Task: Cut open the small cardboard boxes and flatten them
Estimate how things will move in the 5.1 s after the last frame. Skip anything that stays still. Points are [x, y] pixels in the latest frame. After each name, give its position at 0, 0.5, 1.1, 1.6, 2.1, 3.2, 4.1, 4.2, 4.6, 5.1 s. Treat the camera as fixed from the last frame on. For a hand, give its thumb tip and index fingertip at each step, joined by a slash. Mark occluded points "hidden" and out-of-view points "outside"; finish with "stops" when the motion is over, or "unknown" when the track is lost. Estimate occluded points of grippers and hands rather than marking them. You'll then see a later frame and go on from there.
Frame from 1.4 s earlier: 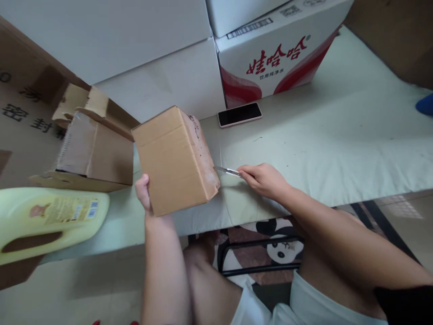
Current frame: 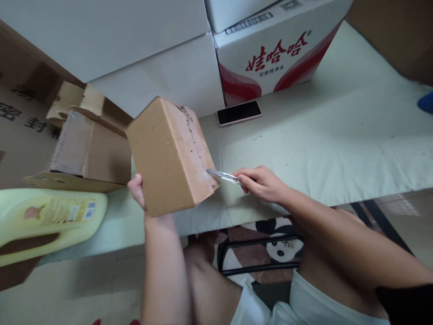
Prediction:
small brown cardboard box: [172, 156] [174, 158] [183, 162] [165, 155] hidden [168, 154] [174, 156] [181, 157] [191, 161] [196, 161]
white utility knife: [231, 179] [234, 176] [234, 185] [230, 183] [231, 178] [231, 179] [238, 174] [239, 175] [241, 179] [241, 182]
left hand: [138, 173]/[152, 165] [139, 173]/[154, 164] [148, 172]/[162, 164] [132, 175]/[145, 162] unknown
right hand: [237, 178]/[230, 184] [238, 174]/[232, 181] [234, 183]/[227, 187] [234, 182]/[227, 186] [237, 177]/[230, 183] [235, 179]/[231, 186] [240, 176]/[238, 172] [237, 179]/[233, 174] [235, 183]/[230, 177] [235, 186]/[230, 183]

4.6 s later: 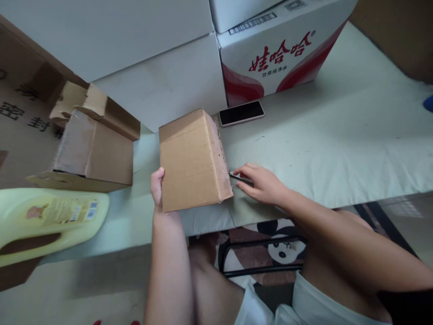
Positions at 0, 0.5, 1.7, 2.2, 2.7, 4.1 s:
small brown cardboard box: [194, 161] [199, 161] [203, 165] stops
left hand: [163, 166]/[172, 162] [167, 165]/[176, 162] [173, 166]/[178, 165] stops
right hand: [238, 183]/[233, 177] [238, 186]/[233, 183] [238, 187]/[238, 190] stops

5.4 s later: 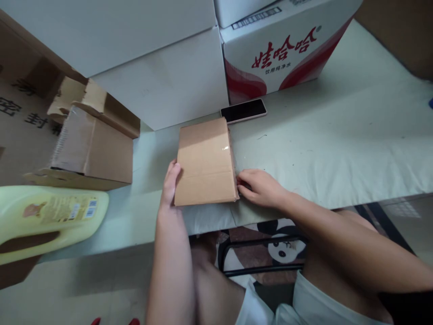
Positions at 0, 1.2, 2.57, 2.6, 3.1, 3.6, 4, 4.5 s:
small brown cardboard box: [206, 162] [207, 162] [209, 160] [210, 160] [196, 156] [202, 152] [210, 147] [232, 156]
white utility knife: hidden hidden [259, 189] [259, 189] [248, 176] [271, 179] [269, 179] [286, 174]
left hand: [179, 163]/[183, 160] [184, 164]/[183, 156] [181, 162]/[185, 157] [182, 162]/[185, 157] [171, 170]/[166, 161] unknown
right hand: [240, 186]/[241, 189] [242, 181]/[241, 180] [285, 184]/[286, 185] [284, 181]/[285, 184] [258, 183]/[251, 174] [264, 177]/[253, 166] [249, 189]/[253, 175] [261, 178]/[271, 170]

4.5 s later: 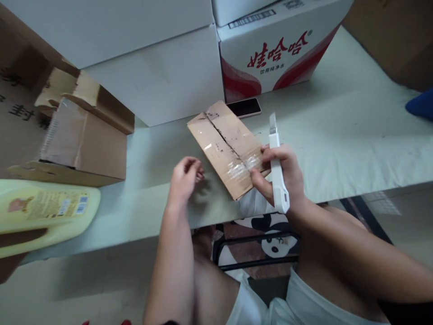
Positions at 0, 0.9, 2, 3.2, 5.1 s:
small brown cardboard box: [227, 150] [214, 177] [214, 178] [215, 180] [234, 156]
white utility knife: [278, 167] [297, 197] [322, 203] [297, 225] [283, 172]
left hand: [201, 163]/[200, 166] [174, 162]/[171, 150] [173, 159]/[173, 148] [177, 160]/[177, 149] unknown
right hand: [254, 171]/[263, 163] [255, 195]/[257, 193] [275, 198]/[277, 201] [255, 202]/[258, 211] [254, 197]/[266, 166]

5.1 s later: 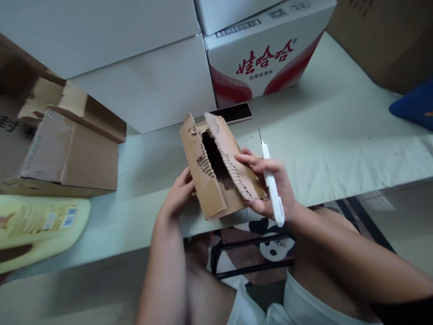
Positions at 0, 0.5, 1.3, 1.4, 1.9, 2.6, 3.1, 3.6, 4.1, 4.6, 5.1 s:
small brown cardboard box: [221, 166] [201, 196] [204, 206] stops
white utility knife: [271, 181] [261, 197] [261, 183] [260, 187] [256, 190] stops
right hand: [242, 208]/[253, 176] [245, 225]/[244, 200] [242, 191]/[240, 175] [241, 194]/[237, 177] [238, 201]/[233, 180] stops

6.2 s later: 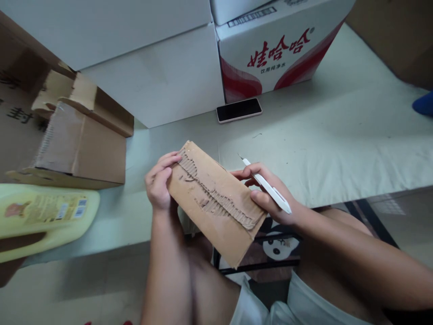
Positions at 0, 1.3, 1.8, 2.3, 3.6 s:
small brown cardboard box: [215, 201] [188, 194] [198, 191] [204, 169] [204, 170]
white utility knife: [269, 187] [254, 184] [278, 188] [259, 177] [256, 177]
right hand: [249, 194]/[242, 179] [238, 181]/[235, 180] [264, 200]/[251, 174] [238, 192]/[247, 167] [238, 191]/[243, 168]

